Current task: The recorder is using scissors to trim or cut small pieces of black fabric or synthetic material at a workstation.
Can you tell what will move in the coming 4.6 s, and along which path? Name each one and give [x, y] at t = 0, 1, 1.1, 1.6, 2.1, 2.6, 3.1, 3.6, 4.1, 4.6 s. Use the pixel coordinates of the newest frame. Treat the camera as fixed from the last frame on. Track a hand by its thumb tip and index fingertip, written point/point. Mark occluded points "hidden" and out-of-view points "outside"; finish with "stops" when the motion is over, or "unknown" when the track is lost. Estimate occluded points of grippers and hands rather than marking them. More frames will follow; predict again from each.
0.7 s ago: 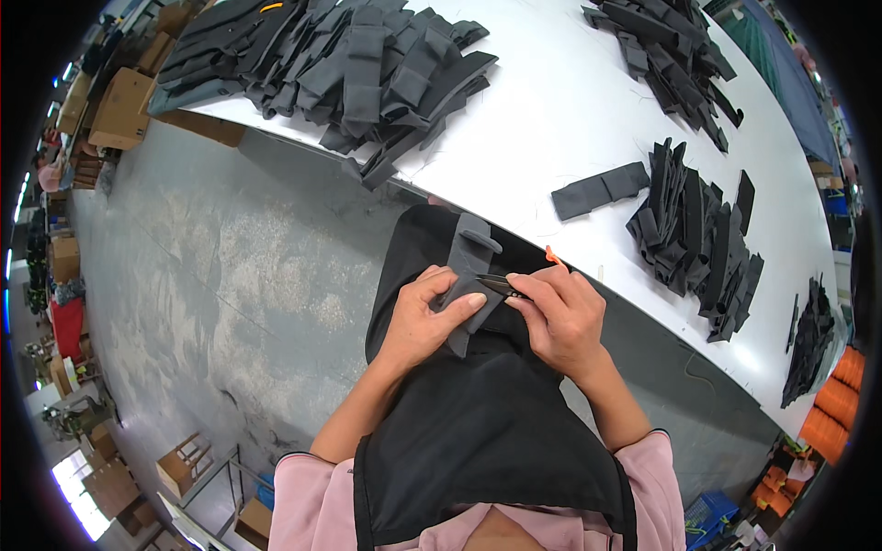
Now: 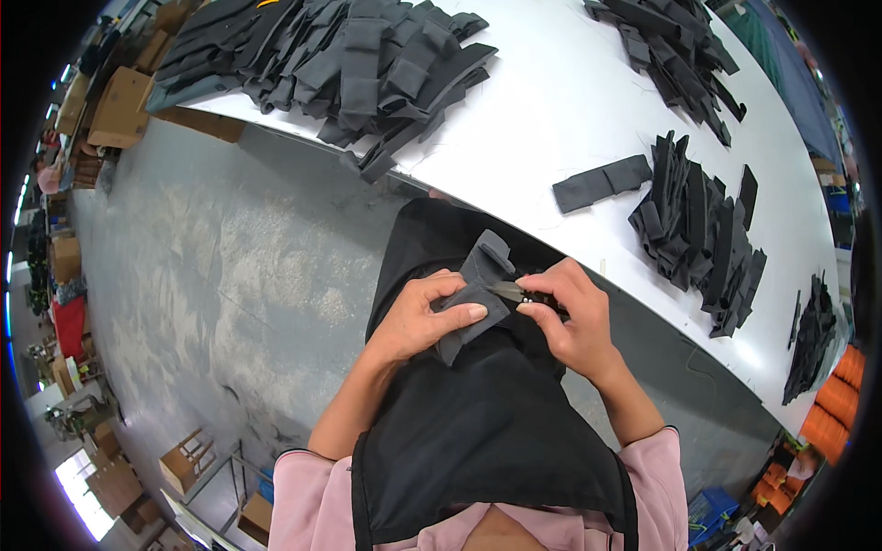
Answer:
dark gray fabric strip: [477, 292] [475, 299] [475, 298] [472, 301] [477, 294] [481, 302] [482, 294] [476, 296] [491, 287] [458, 286]
black thread snips with orange tie: [521, 295] [520, 302] [519, 302] [513, 306] [535, 307] [516, 309] [524, 306] [524, 301] [523, 245] [525, 312]
left hand: [484, 314]/[475, 308] [483, 320]/[476, 314] [483, 319]/[477, 313] [481, 323]/[468, 319] [485, 314]/[479, 306] [492, 323]/[484, 315] [491, 314]/[484, 308] [472, 268]/[486, 293] [473, 285]/[495, 285] [455, 258]/[461, 256]
right hand: [526, 302]/[527, 283] [532, 315]/[531, 296] [532, 316]/[530, 297] [529, 318]/[525, 300] [536, 320]/[538, 290] [527, 324]/[524, 299] [532, 318]/[529, 295] [500, 305]/[505, 269] [492, 249]/[496, 256] [516, 317]/[524, 293]

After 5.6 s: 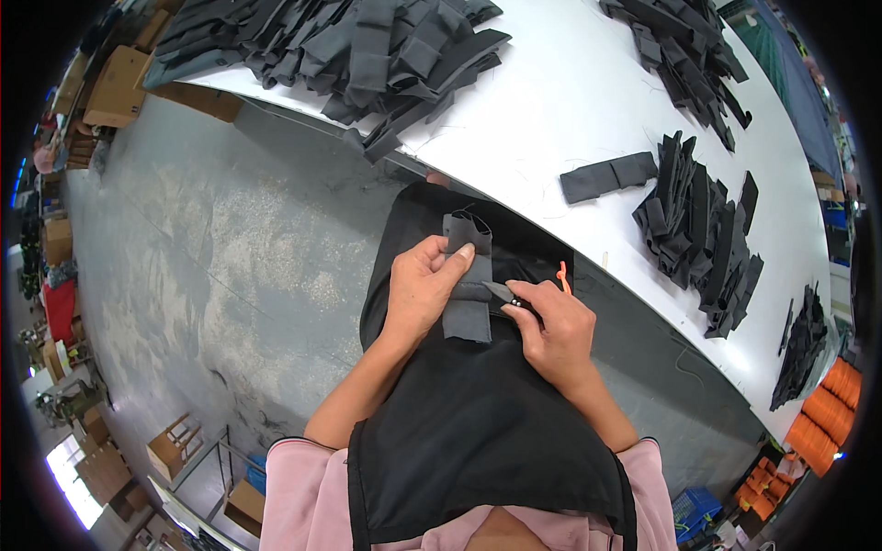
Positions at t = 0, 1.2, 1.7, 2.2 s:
right hand: [515, 306]/[518, 286] [504, 309]/[510, 296] [507, 307]/[517, 295] [528, 305]/[534, 314]

